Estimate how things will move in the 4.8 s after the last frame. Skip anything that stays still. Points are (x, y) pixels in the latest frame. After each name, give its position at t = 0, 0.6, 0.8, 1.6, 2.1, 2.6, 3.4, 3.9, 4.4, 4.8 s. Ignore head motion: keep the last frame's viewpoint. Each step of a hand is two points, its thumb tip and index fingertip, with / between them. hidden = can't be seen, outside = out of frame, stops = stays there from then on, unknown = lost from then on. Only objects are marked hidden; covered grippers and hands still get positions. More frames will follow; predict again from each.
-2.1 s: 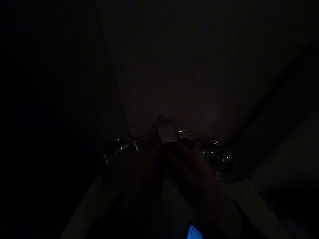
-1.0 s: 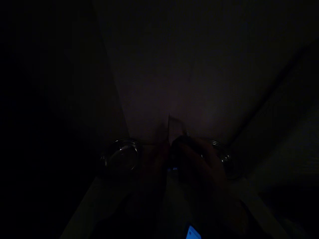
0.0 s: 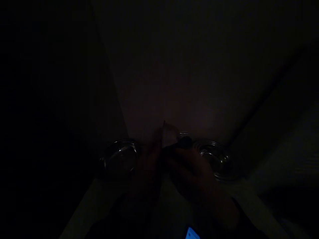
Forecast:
dark cloth: (177, 150) (179, 150) (180, 150) (177, 146) (176, 146) (177, 145) (178, 145) (181, 147) (182, 145) (184, 144)
left hand: (162, 140)/(163, 142) (167, 144)/(167, 148) (167, 143)/(167, 146) (168, 141)/(172, 144) (165, 142)/(166, 144) (166, 141)/(169, 145) (161, 139)/(164, 145) (168, 143)/(171, 146) (170, 145)/(170, 152) (168, 144)/(171, 150)
right hand: (172, 167)/(162, 160) (176, 165)/(167, 156) (177, 163)/(169, 153) (172, 167)/(165, 155) (175, 164)/(166, 154) (175, 165)/(166, 154) (174, 165)/(167, 152) (180, 160)/(173, 147) (180, 159)/(173, 146) (179, 161)/(171, 150)

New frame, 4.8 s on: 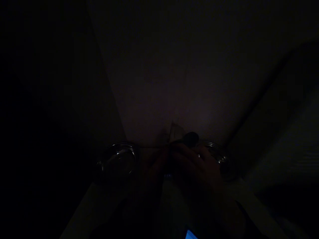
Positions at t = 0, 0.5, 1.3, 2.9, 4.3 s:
dark cloth: (183, 145) (182, 144) (185, 149) (179, 148) (185, 152)
left hand: (168, 146)/(171, 152) (170, 148)/(171, 153) (176, 152)/(176, 154) (157, 139)/(162, 145) (159, 148)/(159, 150)
right hand: (179, 162)/(171, 152) (178, 164)/(171, 153) (182, 156)/(177, 144) (175, 166)/(170, 156) (188, 150)/(182, 143)

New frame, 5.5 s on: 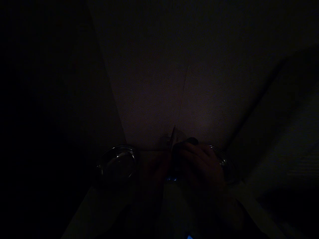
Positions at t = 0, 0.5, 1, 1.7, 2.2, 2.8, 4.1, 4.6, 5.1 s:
stainless steel bowl: (177, 153) (174, 156) (166, 149) (174, 155) (174, 153) (176, 156) (177, 156) (179, 162) (173, 150)
dark cloth: (183, 149) (179, 148) (174, 147) (181, 147) (183, 146) (184, 148) (185, 147) (185, 149) (183, 146)
left hand: (169, 155)/(168, 157) (167, 148)/(169, 150) (163, 145)/(167, 147) (171, 149)/(172, 153) (167, 150)/(168, 153) (173, 153)/(175, 153) (172, 152)/(173, 151) (172, 154)/(175, 155) (165, 146)/(166, 149)
right hand: (184, 158)/(177, 151) (178, 166)/(170, 158) (175, 169)/(168, 157) (178, 166)/(170, 155) (180, 165)/(170, 155) (182, 160)/(172, 151) (180, 163)/(172, 154) (181, 161)/(176, 151) (173, 171)/(169, 164)

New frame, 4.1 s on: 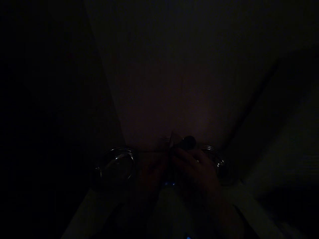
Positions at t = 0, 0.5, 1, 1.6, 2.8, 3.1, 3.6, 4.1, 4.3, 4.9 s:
stainless steel bowl: (175, 157) (177, 163) (171, 152) (175, 159) (167, 154) (172, 160) (172, 158) (173, 160) (171, 159) (171, 158)
dark cloth: (183, 148) (183, 151) (181, 147) (182, 152) (174, 151) (177, 154) stops
left hand: (170, 154)/(171, 153) (170, 155)/(173, 156) (163, 147)/(164, 151) (166, 152)/(169, 156) (161, 144)/(165, 147) (163, 148)/(164, 152) stops
right hand: (178, 165)/(170, 156) (179, 163)/(174, 153) (171, 173)/(167, 166) (180, 161)/(174, 152) (170, 171)/(164, 158) (177, 165)/(171, 153) (177, 164)/(172, 151) (178, 161)/(172, 150) (176, 163)/(170, 153) (176, 166)/(170, 154)

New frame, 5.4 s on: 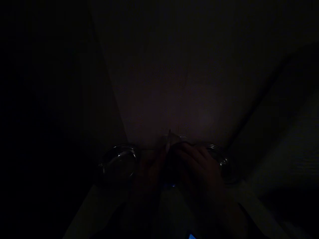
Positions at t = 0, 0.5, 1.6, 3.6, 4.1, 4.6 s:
stainless steel bowl: (174, 157) (173, 156) (167, 152) (169, 157) (169, 153) (169, 150)
left hand: (168, 148)/(168, 150) (163, 146)/(165, 149) (151, 141)/(158, 144) (154, 144)/(158, 137) unknown

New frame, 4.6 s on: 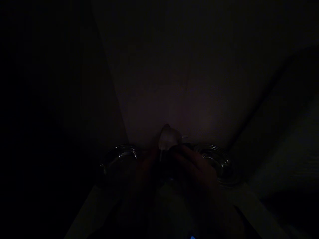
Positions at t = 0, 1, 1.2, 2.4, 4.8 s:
stainless steel bowl: (169, 151) (170, 154) (173, 155) (174, 157) (173, 154)
left hand: (154, 144)/(158, 138) (155, 148)/(159, 150) (159, 150)/(160, 154) (164, 151)/(164, 154) (162, 147)/(164, 146)
right hand: (179, 165)/(171, 153) (180, 166)/(172, 152) (185, 158)/(177, 145) (185, 160)/(178, 148) (182, 168)/(167, 157)

